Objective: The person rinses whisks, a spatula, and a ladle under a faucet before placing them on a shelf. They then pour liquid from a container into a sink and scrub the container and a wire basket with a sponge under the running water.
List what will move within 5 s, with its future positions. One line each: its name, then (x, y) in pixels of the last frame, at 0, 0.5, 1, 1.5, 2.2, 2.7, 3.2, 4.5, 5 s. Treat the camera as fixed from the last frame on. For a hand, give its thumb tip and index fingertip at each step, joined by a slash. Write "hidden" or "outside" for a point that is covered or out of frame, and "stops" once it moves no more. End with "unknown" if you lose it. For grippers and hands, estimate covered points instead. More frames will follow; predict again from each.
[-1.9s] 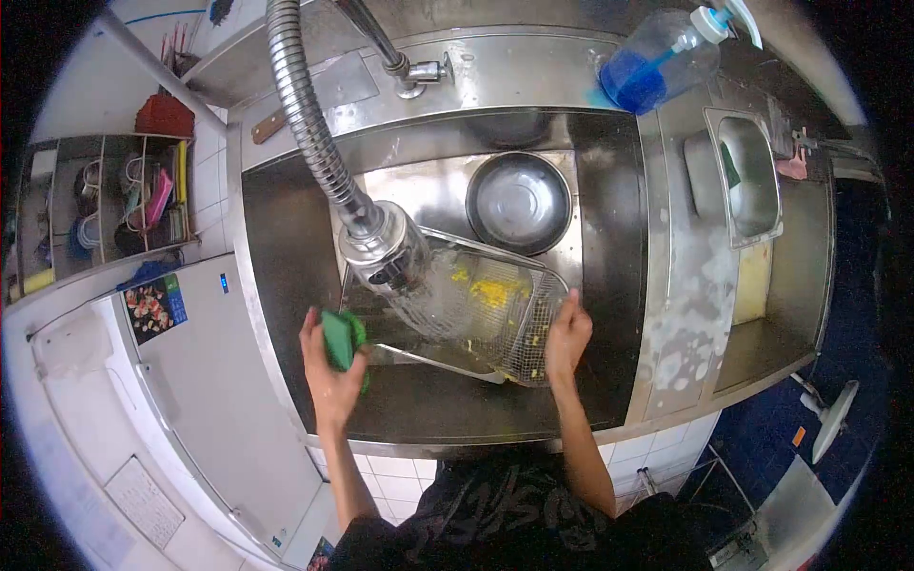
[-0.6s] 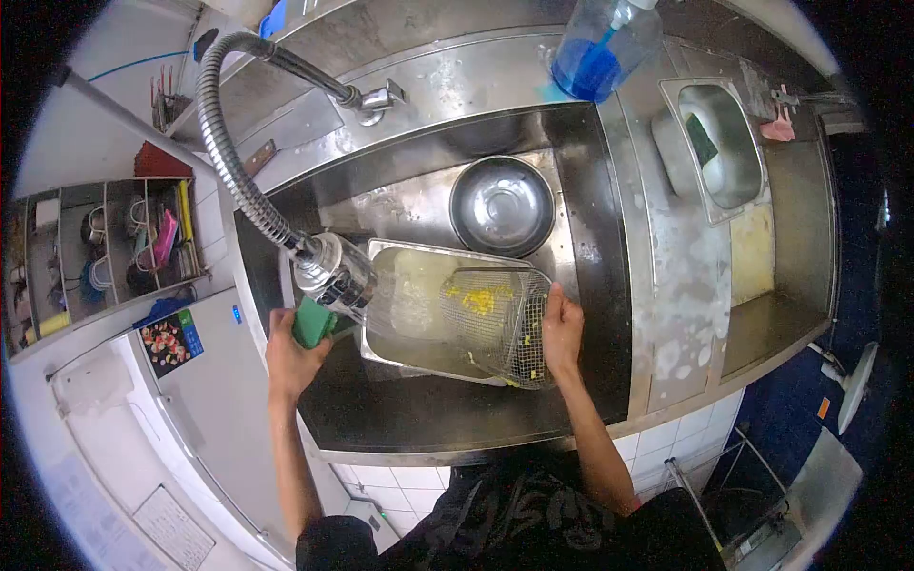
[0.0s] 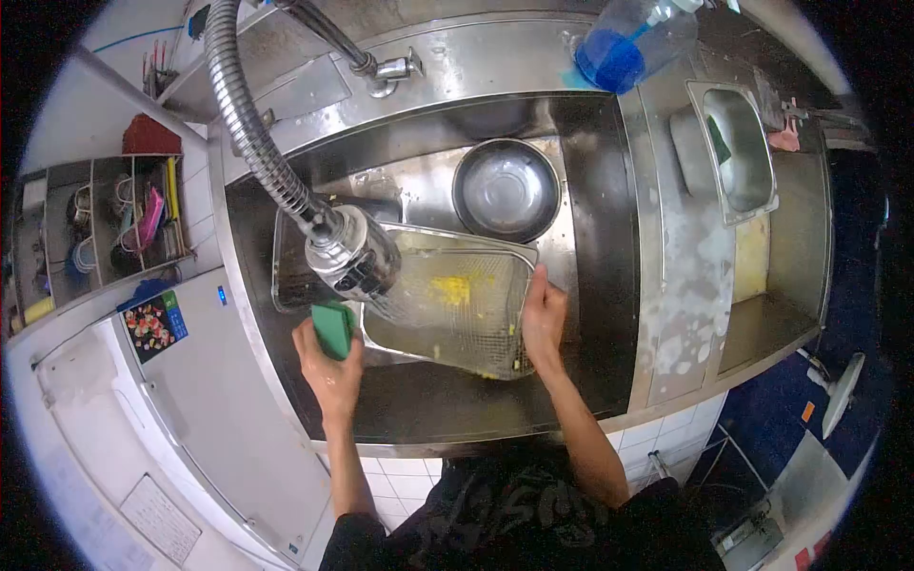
green sponge scrub brush: (333, 328) (354, 352) (392, 337) (391, 369) (392, 372) (425, 252) (410, 262) (387, 296) (438, 334)
rectangular wire mesh basket: (454, 308) (486, 320) (493, 320) (482, 299) (479, 283) (473, 281) (466, 283) (432, 269) (434, 277)
left hand: (351, 335)/(322, 317) (371, 354)/(342, 338) (387, 316)/(395, 317) (383, 350)/(395, 345) (392, 353)/(386, 347) (437, 257)/(412, 224) (426, 264)/(395, 241) (403, 290)/(371, 258) (436, 344)/(429, 306)
right hand: (539, 269)/(528, 300) (594, 272)/(581, 306) (578, 256)/(578, 290) (588, 268)/(573, 263) (555, 239)/(540, 279) (536, 230)/(532, 269) (535, 230)/(523, 263) (466, 225)/(454, 244) (420, 213)/(412, 234)

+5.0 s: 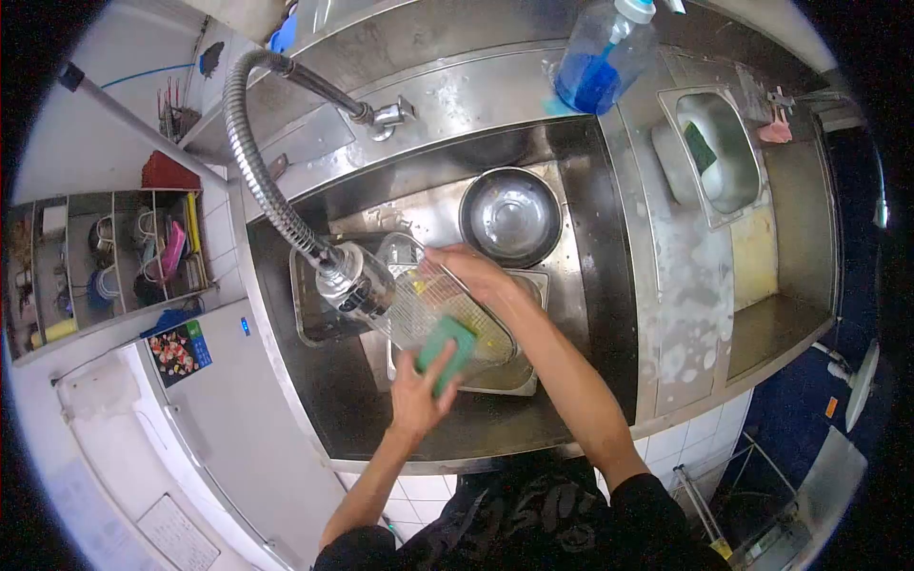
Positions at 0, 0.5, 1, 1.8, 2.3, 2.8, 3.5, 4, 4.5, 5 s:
green sponge scrub brush: (444, 354) (399, 309) (421, 322) (432, 339) (428, 319) (486, 343) (459, 335) (403, 319) (406, 343) (432, 276)
rectangular wire mesh basket: (440, 303) (441, 300) (445, 306) (470, 279) (485, 274) (474, 274) (465, 279) (485, 281) (471, 285) (490, 306)
left hand: (443, 364)/(434, 329) (415, 340)/(403, 301) (421, 341)/(415, 296) (446, 360)/(432, 331) (443, 345)/(428, 313) (489, 369)/(486, 337) (454, 358)/(457, 327) (419, 329)/(405, 306) (414, 347)/(399, 331) (450, 313)/(438, 282)
right hand: (424, 245)/(419, 264) (415, 249)/(411, 269) (411, 260)/(405, 272) (537, 259)/(497, 248) (549, 263)/(524, 252) (508, 289)/(494, 281) (505, 297)/(499, 302) (541, 285)/(530, 311) (531, 285)/(515, 308) (550, 310)/(538, 339)

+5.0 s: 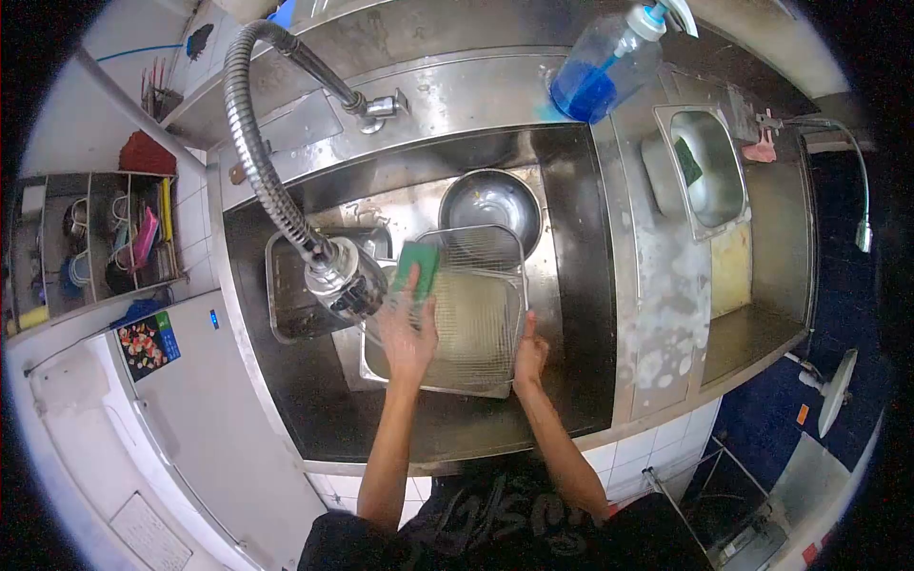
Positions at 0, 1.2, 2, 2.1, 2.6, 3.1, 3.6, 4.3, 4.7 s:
green sponge scrub brush: (414, 276) (435, 370) (422, 314) (411, 307) (435, 297) (425, 296) (439, 286) (427, 296) (428, 314)
rectangular wire mesh basket: (467, 307) (471, 307) (500, 252) (513, 230) stops
deep rectangular steel pan: (440, 325) (440, 325) (440, 325) (440, 325) (440, 325) (434, 335) (427, 318) (437, 321) (477, 329)
left hand: (431, 314)/(420, 282) (448, 385)/(429, 356) (427, 333)/(407, 306) (423, 325)/(398, 298) (443, 312)/(419, 295) (447, 309)/(405, 286) (437, 280)/(425, 275) (434, 311)/(420, 275) (449, 322)/(434, 288)
right hand: (529, 314)/(515, 342) (519, 307)/(512, 339) (556, 237)/(537, 236) (565, 255)/(553, 249) (513, 306)/(526, 291) (501, 302)/(510, 296) (503, 303)/(514, 296) (512, 298)/(515, 297) (529, 285)/(536, 281)

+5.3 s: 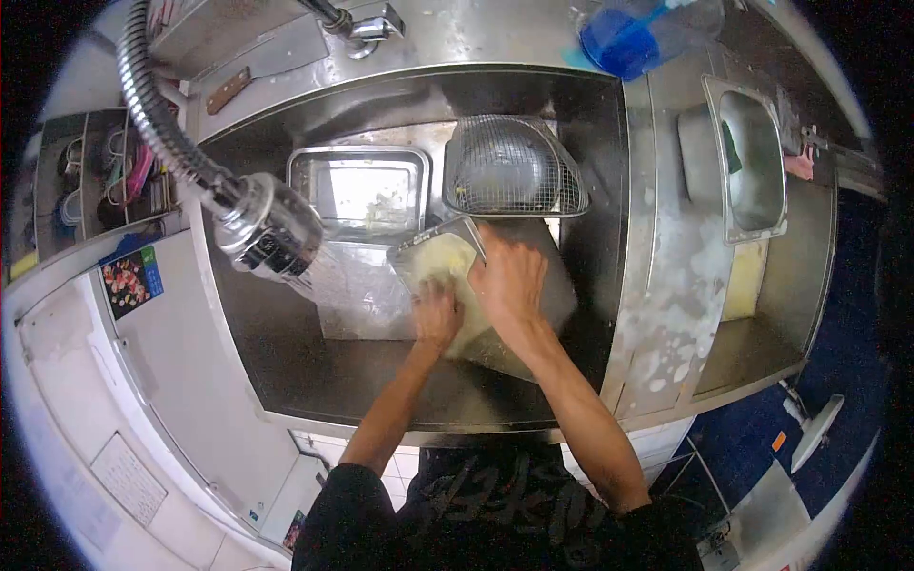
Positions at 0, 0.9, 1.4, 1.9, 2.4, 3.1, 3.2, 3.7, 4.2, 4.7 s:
green sponge scrub brush: (437, 291) (423, 253) (421, 247) (434, 320) (400, 329) (390, 323) (409, 306) (452, 349) (462, 291) (383, 296)
deep rectangular steel pan: (483, 297) (478, 296) (469, 296) (461, 301) (430, 311) (396, 294) (395, 295) (397, 297) (399, 297) (394, 291)
left hand: (455, 302)/(445, 269) (441, 269)/(441, 240) (437, 267)/(435, 235) (444, 329)/(431, 308) (412, 331)/(395, 317) (404, 326)/(387, 318) (435, 307)/(416, 296) (465, 337)/(463, 321) (457, 264)/(466, 271) (402, 302)/(382, 278)
right hand: (481, 258)/(479, 223) (474, 257)/(471, 222) (475, 244)/(474, 218) (499, 254)/(497, 238) (500, 286)/(500, 275) (452, 259)/(467, 245) (465, 273)/(475, 267) (471, 267)/(469, 287) (496, 274)/(486, 284) (475, 261)/(469, 287)

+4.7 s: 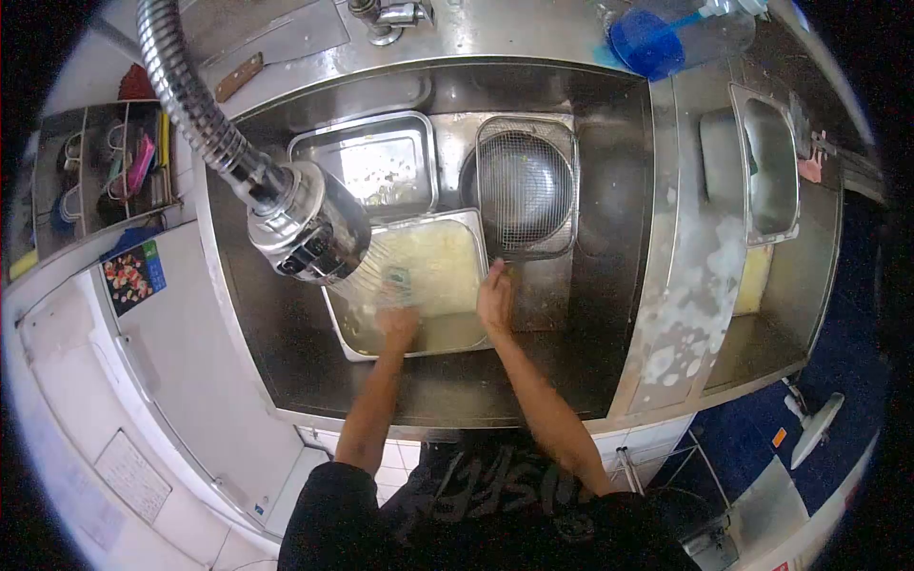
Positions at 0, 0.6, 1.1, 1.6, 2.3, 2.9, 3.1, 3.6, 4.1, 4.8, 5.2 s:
green sponge scrub brush: (396, 288) (388, 243) (389, 239) (397, 268) (388, 245) (326, 323) (316, 355) (429, 358) (345, 354) (392, 282) (368, 273)
deep rectangular steel pan: (408, 284) (406, 285) (410, 282) (411, 282) (409, 281) (404, 285) (395, 298) (366, 325) (422, 341) (461, 275) (464, 303)
left hand: (415, 295)/(395, 271) (426, 246)/(352, 221) (414, 233)/(370, 206) (413, 263)/(366, 240) (402, 241)/(357, 211) (312, 304)/(314, 306) (305, 331)/(303, 322) (444, 351)/(413, 327) (368, 354)/(316, 334) (414, 299)/(386, 269) (387, 279)/(356, 264)
right hand: (493, 255)/(485, 280) (494, 251)/(485, 274) (499, 252)/(488, 269) (498, 255)/(488, 274) (500, 252)/(489, 269) (485, 259)/(491, 250) (491, 246)/(490, 242) (426, 227)/(395, 241) (451, 335)/(446, 320) (553, 246)/(558, 251) (570, 272)/(560, 277)

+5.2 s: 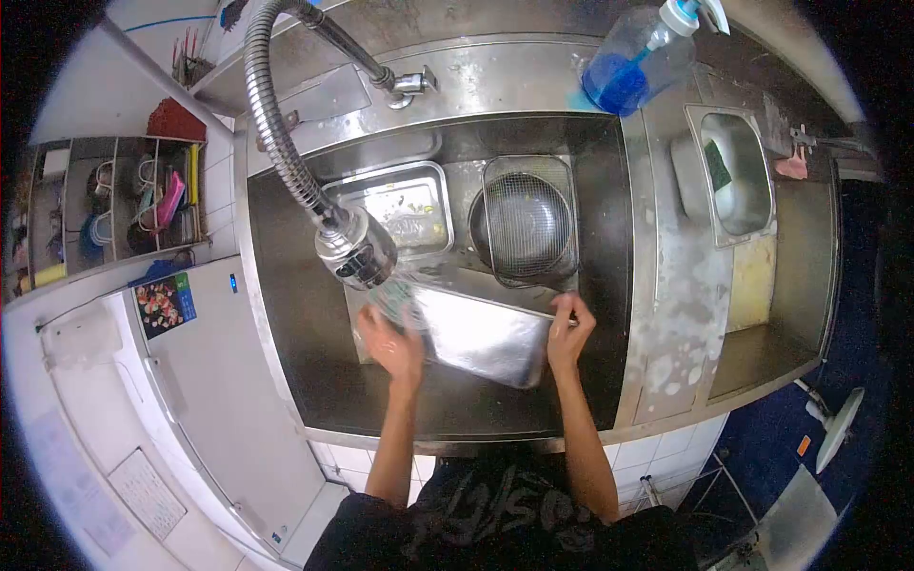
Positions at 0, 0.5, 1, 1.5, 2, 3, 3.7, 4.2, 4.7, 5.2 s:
green sponge scrub brush: (393, 301) (420, 279) (464, 326) (409, 271) (411, 275) (422, 273) (475, 291) (387, 232) (395, 275) (401, 311)
deep rectangular steel pan: (476, 325) (471, 318) (450, 320) (462, 323) (459, 327) (475, 293) (483, 278) (415, 280) (402, 261) (393, 255)
left hand: (408, 307)/(382, 294) (421, 279)/(396, 264) (476, 331)/(460, 304) (420, 272)/(407, 254) (423, 281)/(411, 258) (434, 281)/(418, 257) (493, 306)/(476, 277) (384, 258)/(370, 236) (407, 270)/(371, 253) (418, 320)/(391, 295)
right hand: (566, 293)/(558, 300) (532, 259)/(516, 274) (503, 283)/(501, 298) (494, 305)/(494, 314) (490, 309)/(493, 321) (567, 243)/(554, 268) (590, 219)/(571, 237) (418, 231)/(417, 238) (431, 227)/(422, 214) (438, 258)/(433, 258)

